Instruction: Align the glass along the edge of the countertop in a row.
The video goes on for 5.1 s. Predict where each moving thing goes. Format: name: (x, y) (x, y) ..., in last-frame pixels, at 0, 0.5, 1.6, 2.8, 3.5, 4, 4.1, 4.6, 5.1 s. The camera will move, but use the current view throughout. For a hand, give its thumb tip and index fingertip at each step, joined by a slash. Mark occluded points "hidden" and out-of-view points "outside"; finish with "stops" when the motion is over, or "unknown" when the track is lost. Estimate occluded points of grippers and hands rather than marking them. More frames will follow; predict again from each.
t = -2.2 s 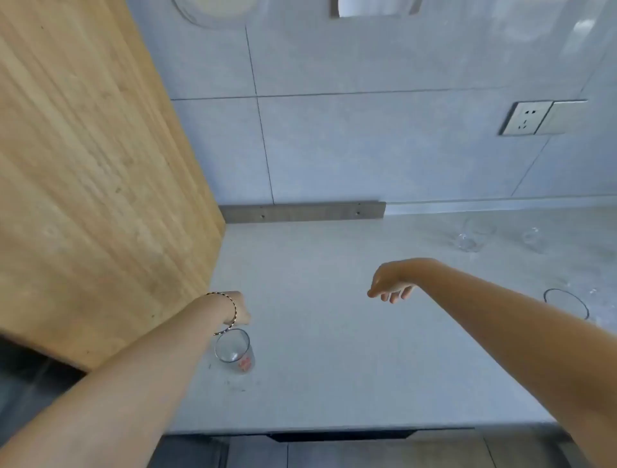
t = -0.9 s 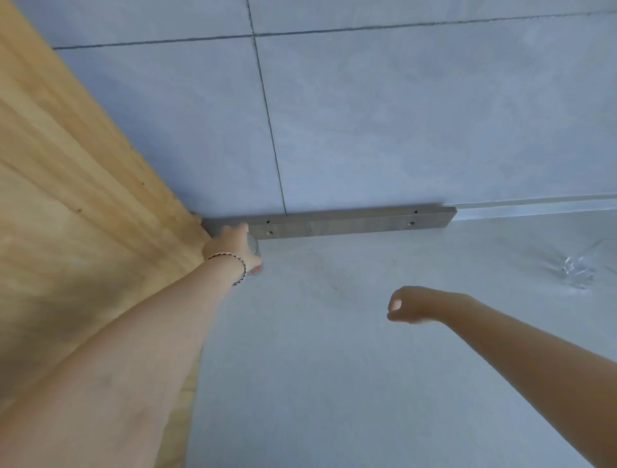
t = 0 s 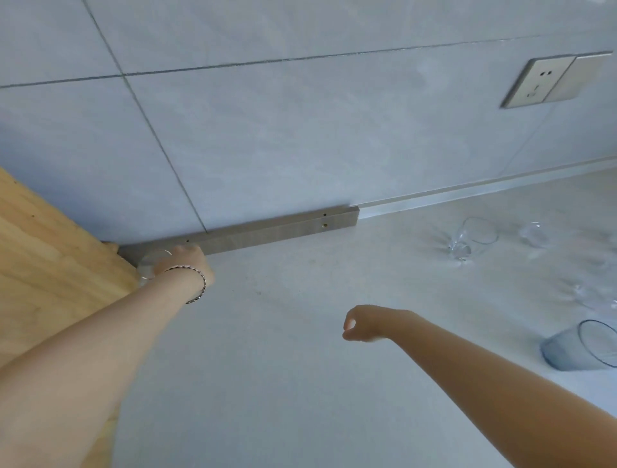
ribbed gray glass: (581, 346) (581, 346) (363, 307) (221, 263) stops
clear glass mug: (472, 238) (472, 238) (472, 238) (472, 238) (466, 237) (435, 255) (410, 262) (286, 257) (279, 252)
left hand: (201, 269)/(186, 259) (435, 306)/(432, 308) (258, 366)/(260, 365) (263, 321)/(259, 321) (405, 301)/(401, 307) (366, 317)/(365, 323) (346, 323)/(345, 328) (227, 337)/(224, 339) (229, 339)/(226, 342)
right hand: (344, 330)/(345, 328) (509, 298)/(496, 290) (364, 321)/(361, 274) (342, 294)/(342, 286) (471, 254)/(478, 220) (439, 270)/(444, 235) (413, 280)/(417, 243) (280, 272)/(291, 234) (289, 276)/(301, 248)

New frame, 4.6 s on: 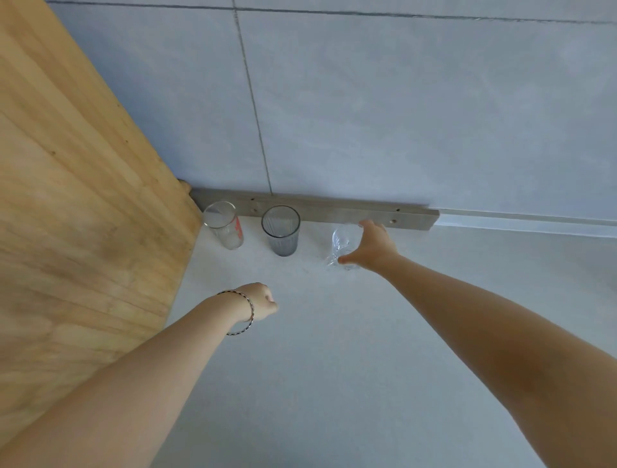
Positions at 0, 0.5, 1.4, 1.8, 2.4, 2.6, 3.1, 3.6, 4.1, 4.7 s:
clear glass mug: hidden hidden outside outside (511, 337) (437, 274) (412, 238) (416, 246) stops
left hand: (269, 306)/(266, 308) (270, 309)/(266, 311) outside (585, 430)/(607, 443) (384, 362)/(394, 368) (340, 327)/(346, 329) (326, 304)/(328, 303) (441, 345)/(444, 351) (584, 412)/(611, 426) (474, 416)/(478, 426)
right hand: (338, 259)/(359, 222) (345, 266)/(365, 240) outside outside (509, 360)/(516, 308) (430, 292)/(447, 251) (401, 249)/(426, 223) (565, 371)/(552, 359) outside outside

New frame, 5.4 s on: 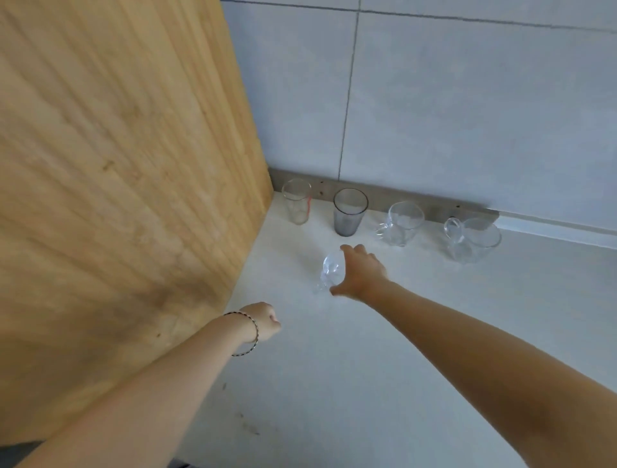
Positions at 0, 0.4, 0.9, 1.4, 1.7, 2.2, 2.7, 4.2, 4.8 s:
clear glass mug: (334, 272) (280, 243) stops
clear glass mug: outside outside outside outside outside outside (608, 338) (331, 254) (331, 254)
left hand: (269, 324)/(269, 323) (245, 320)/(242, 318) (321, 307)/(324, 306) (579, 381)/(607, 389) outside outside (483, 356)/(497, 364) (466, 343)/(459, 347) outside
right hand: (329, 289)/(341, 246) (269, 256)/(290, 221) (389, 313)/(391, 303) outside outside outside outside (565, 381)/(561, 368) outside

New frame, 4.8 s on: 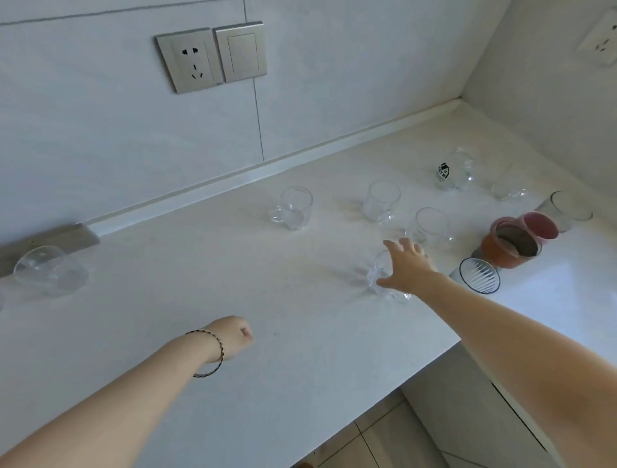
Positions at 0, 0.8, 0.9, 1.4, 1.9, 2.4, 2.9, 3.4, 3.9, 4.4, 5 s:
clear glass mug: (386, 278) (221, 301) (167, 319) outside outside stops
clear glass mug: (293, 207) (293, 207) (293, 207) (293, 207) (293, 207) (293, 207) (293, 209) (272, 229) (97, 310) (54, 320) (51, 325)
left hand: (247, 332)/(250, 338) (89, 398)/(86, 402) (34, 428)/(24, 431) outside outside (136, 339)/(145, 342) (210, 291)/(214, 297) (154, 345)/(158, 347) outside outside (168, 361)/(165, 372)
right hand: (377, 281)/(385, 241) (206, 325)/(211, 275) (146, 347)/(157, 292) outside outside (231, 285)/(237, 277) (286, 218)/(291, 179) (269, 243)/(267, 206) (80, 341)/(81, 285) (38, 350)/(48, 287) (283, 332)/(290, 317)

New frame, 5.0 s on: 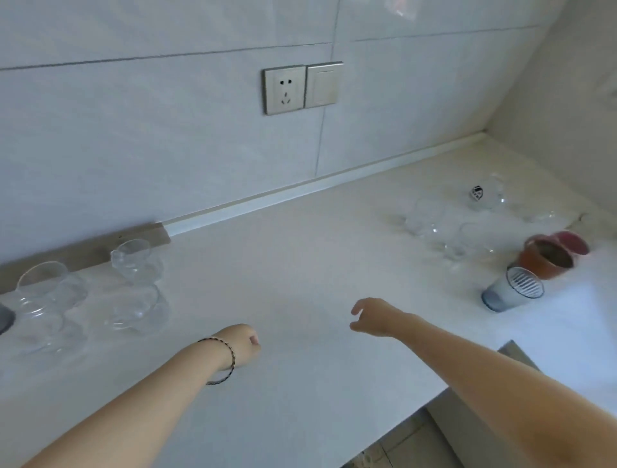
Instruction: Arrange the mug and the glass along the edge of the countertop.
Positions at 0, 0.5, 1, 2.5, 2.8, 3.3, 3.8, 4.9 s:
ribbed gray glass: (512, 290) (507, 287) (480, 286) outside stops
clear glass mug: (470, 242) (470, 242) (470, 242) (470, 242) (470, 242) (470, 242) (470, 242) (380, 264)
left hand: (253, 343)/(257, 351) (413, 322)/(417, 327) (356, 340)/(354, 347) outside outside (97, 424)/(84, 437) (339, 318)/(344, 324) (291, 311)/(293, 318)
right hand: (351, 324)/(353, 312) (519, 298)/(522, 262) (491, 300)/(486, 264) outside outside (192, 399)/(205, 376) (436, 306)/(434, 296) (378, 280)/(381, 241)

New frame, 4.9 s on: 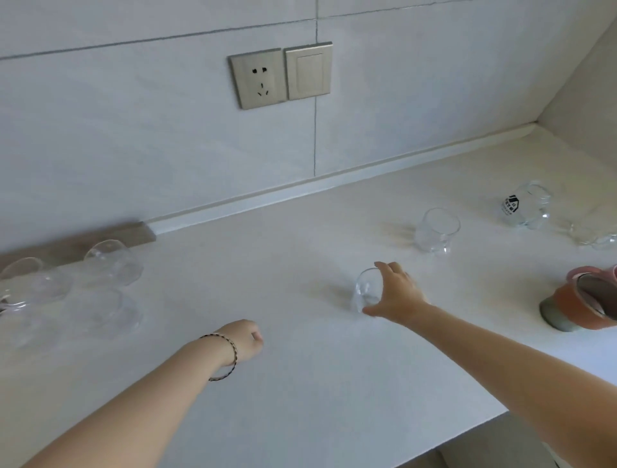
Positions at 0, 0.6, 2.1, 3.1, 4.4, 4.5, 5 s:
clear glass mug: (369, 290) (15, 420) hidden hidden outside stops
clear glass mug: (437, 230) (437, 230) (437, 230) (429, 234) outside outside outside
left hand: (257, 335)/(261, 342) outside (224, 350)/(219, 354) (313, 302)/(314, 307) outside outside (72, 432)/(55, 446)
right hand: (362, 310)/(375, 261) (4, 461)/(13, 383) (348, 343)/(351, 333) (422, 245)/(431, 213) outside outside/(3, 361) (174, 385)/(191, 371)

